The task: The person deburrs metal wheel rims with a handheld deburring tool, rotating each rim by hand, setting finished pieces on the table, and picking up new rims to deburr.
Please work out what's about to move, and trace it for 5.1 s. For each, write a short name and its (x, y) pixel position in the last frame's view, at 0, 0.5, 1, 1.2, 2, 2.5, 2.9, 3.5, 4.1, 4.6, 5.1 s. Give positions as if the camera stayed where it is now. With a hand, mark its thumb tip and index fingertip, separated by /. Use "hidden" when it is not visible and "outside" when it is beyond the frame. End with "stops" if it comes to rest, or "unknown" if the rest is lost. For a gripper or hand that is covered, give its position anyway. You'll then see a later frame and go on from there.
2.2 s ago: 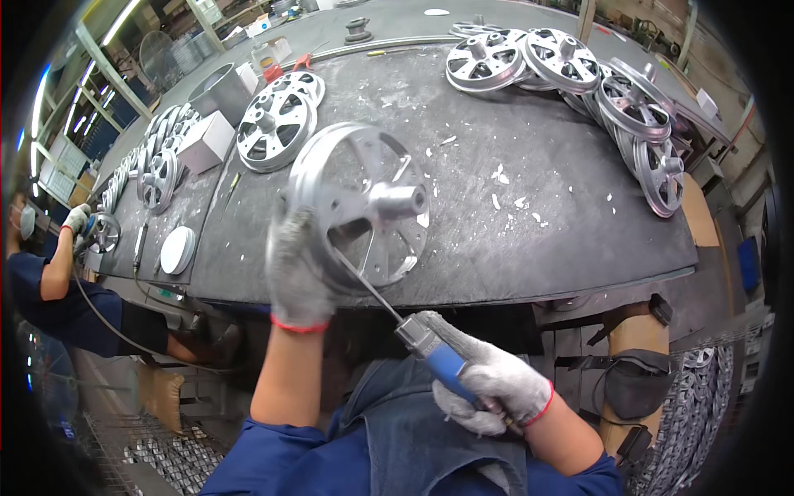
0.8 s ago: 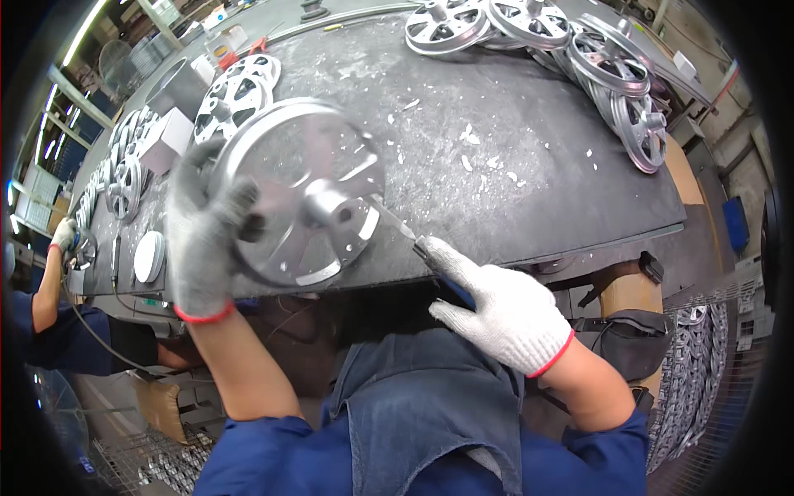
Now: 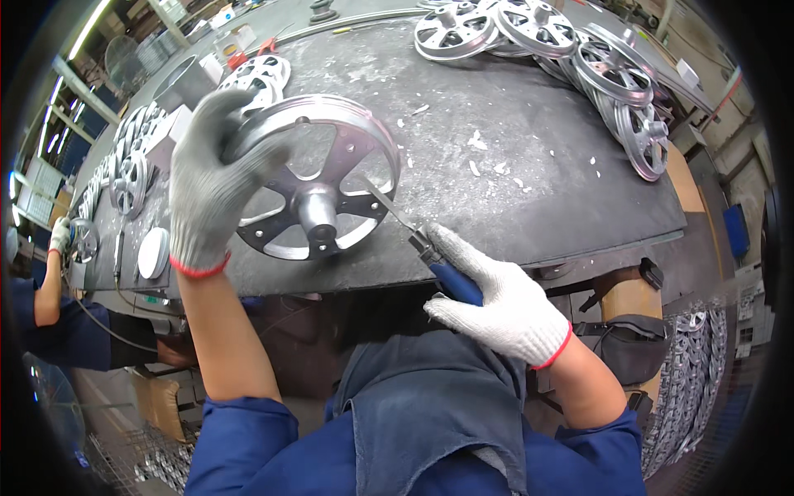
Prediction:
silver spoked metal wheel rim: (313, 184) (321, 188) (312, 181) (317, 179) (299, 182) (300, 186) (292, 188) (301, 186) (306, 180) (387, 180) (486, 178)
blue-handled deburring tool: (444, 269) (405, 292) (421, 266) (424, 250) (409, 312) (371, 307) (410, 323) (417, 235) (439, 311) (470, 326) (521, 237)
left hand: (279, 141)/(259, 108) (312, 131)/(264, 122) (295, 136)/(260, 144) (300, 127)/(267, 126) (254, 138)/(245, 158) (228, 151)/(227, 152) (225, 160)/(231, 179) (260, 154)/(244, 159) (258, 153)/(254, 154) (394, 153)/(354, 126) (511, 110)/(505, 100)
right hand: (435, 309)/(437, 228) (398, 313)/(407, 247) (424, 299)/(414, 235) (417, 283)/(411, 219) (403, 365)/(399, 274) (370, 340)/(368, 265) (402, 370)/(392, 281) (417, 268)/(402, 219) (435, 365)/(421, 274) (475, 370)/(468, 291) (528, 274)/(516, 223)

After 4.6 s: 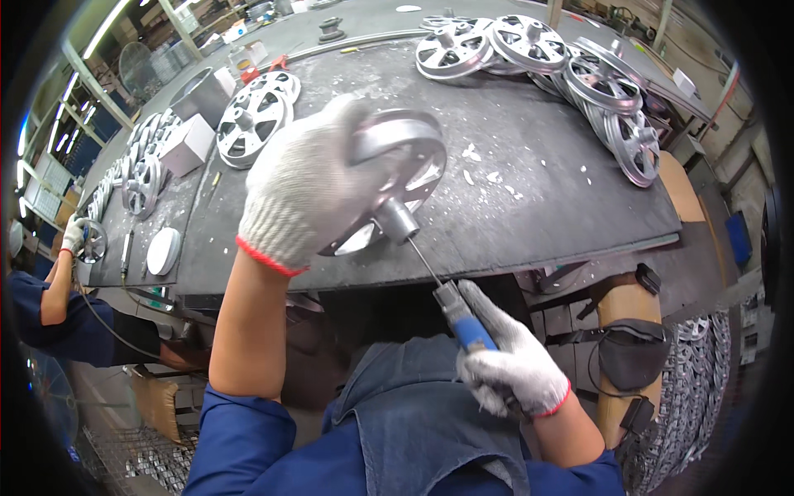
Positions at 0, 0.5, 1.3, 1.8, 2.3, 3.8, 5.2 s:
silver spoked metal wheel rim: (387, 180) (482, 186) (433, 154) (470, 162) (426, 149) (337, 166) (352, 172)
blue-handled deburring tool: (464, 322) (515, 240) (475, 271) (489, 263) (473, 268) (561, 301) (616, 199)
left hand: (393, 155)/(359, 132) (504, 121)/(499, 112) (442, 119)/(412, 91) (468, 120)/(453, 102) (437, 127)/(403, 108) (297, 131)/(292, 139) (315, 145)/(313, 160)
right hand: (468, 363)/(463, 291) (523, 277)/(510, 227) (470, 301)/(468, 236) (482, 285)/(491, 221) (458, 296)/(464, 216) (589, 309)/(560, 264) (619, 185)/(616, 182)

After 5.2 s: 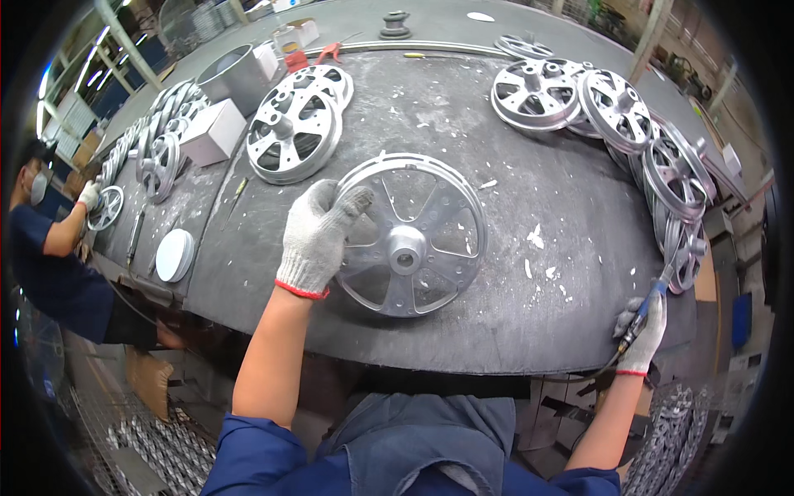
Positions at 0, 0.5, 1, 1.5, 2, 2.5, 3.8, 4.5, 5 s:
silver spoked metal wheel rim: (404, 236) (399, 243) (427, 240) (473, 155) (479, 168) stops
silver spoked metal wheel rim: (615, 109) (615, 109) (615, 109) (615, 109) (616, 110) (623, 99) (567, 327) (589, 318) (569, 292)
blue-handled deburring tool: (649, 301) (646, 312) (643, 301) (647, 284) (640, 288) (641, 292) (536, 394) (537, 387) (525, 396)
left hand: (367, 193)/(359, 204) (357, 199)/(354, 208) (426, 273)/(434, 266) (450, 184)/(456, 152) (587, 133)/(605, 103) (614, 67)/(599, 58) (622, 290)/(613, 283) (625, 282)/(621, 269) (611, 260)/(611, 246)
right hand: (657, 292)/(654, 283) (667, 297)/(657, 284) (659, 285)/(650, 278) (645, 279)/(639, 277) (636, 286)/(634, 279) (638, 288)/(633, 281) (524, 404)/(537, 392) (526, 398)/(536, 388) (514, 411)/(521, 396)

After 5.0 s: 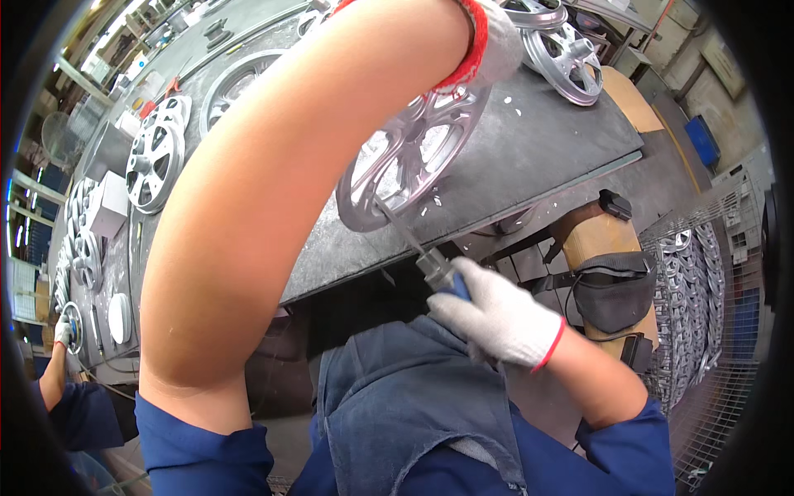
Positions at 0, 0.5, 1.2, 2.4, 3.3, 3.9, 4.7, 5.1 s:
silver spoked metal wheel rim: (413, 143) (414, 138) (319, 189) (261, 177) (269, 161) (325, 139) (273, 174) (230, 219)
blue-handled deburring tool: (447, 280) (451, 274) (428, 309) (440, 262) (428, 215) (422, 203) (383, 198) (340, 262)
left hand: (444, 88)/(442, 79) (425, 78)/(428, 66) (273, 156)/(258, 125) (280, 129)/(273, 128) (273, 121)/(277, 119) (345, 66)/(322, 80) (330, 95)/(328, 77) (260, 146)/(267, 121)
right hand: (435, 300)/(449, 284) (438, 294)/(457, 278) (420, 332)/(444, 306) (425, 286)/(452, 256) (402, 261)/(439, 197) (408, 225)/(434, 188) (390, 228)/(411, 192) (335, 298)/(361, 254)

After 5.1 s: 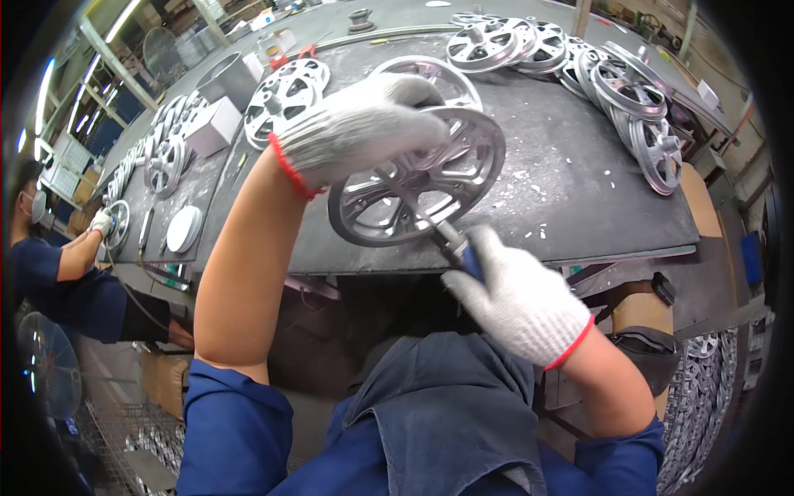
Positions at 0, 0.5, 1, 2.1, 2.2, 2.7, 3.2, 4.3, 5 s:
silver spoked metal wheel rim: (417, 177) (431, 160) (438, 151) (391, 178) (393, 180) (396, 186) (438, 206) (453, 157) (452, 154)
blue-handled deburring tool: (462, 252) (452, 255) (448, 254) (455, 278) (440, 273) (503, 355) (482, 265) (490, 250) (496, 244)
left hand: (437, 136)/(433, 119) (460, 109)/(440, 106) (446, 95)/(473, 88) (369, 145)/(376, 126) (377, 161)/(375, 146) (378, 206)/(339, 119) (500, 122)/(493, 126) (472, 91)/(463, 92) (492, 94)/(477, 98)
right hand: (451, 277)/(477, 252) (454, 270)/(475, 249) (436, 277)/(458, 264) (442, 324)/(450, 252) (440, 309)/(448, 247) (477, 396)/(488, 346) (471, 284)/(496, 244) (481, 272)/(505, 247) (484, 268)/(509, 245)

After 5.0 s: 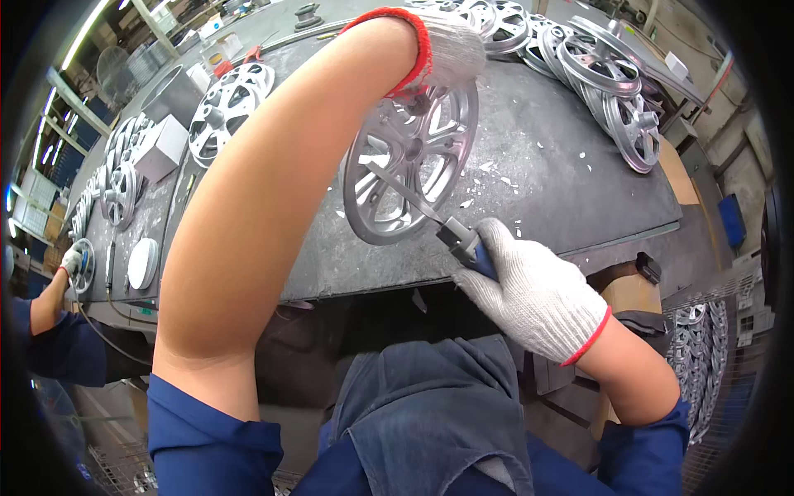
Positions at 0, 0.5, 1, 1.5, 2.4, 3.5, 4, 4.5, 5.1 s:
silver spoked metal wheel rim: (412, 151) (413, 149) (389, 158) (371, 194) (394, 192) (333, 214) (306, 243) (310, 294) (315, 218)
blue-handled deburring tool: (470, 250) (459, 264) (427, 284) (434, 314) (413, 334) (442, 315) (448, 333) (451, 338) (425, 305)
left hand: (455, 78)/(437, 85) (448, 76)/(429, 73) (405, 83)/(405, 88) (313, 200)/(294, 137) (368, 181)/(371, 156) (271, 170)/(272, 175) (199, 296)/(224, 250) (211, 354)/(230, 303) (231, 201)/(257, 206)
right hand: (460, 281)/(485, 249) (452, 294)/(477, 266) (423, 312)/(450, 286) (418, 357)/(422, 310) (413, 331)/(388, 348) (425, 344)/(433, 305) (428, 371)/(433, 290) (430, 379)/(449, 288) (424, 327)/(426, 266)

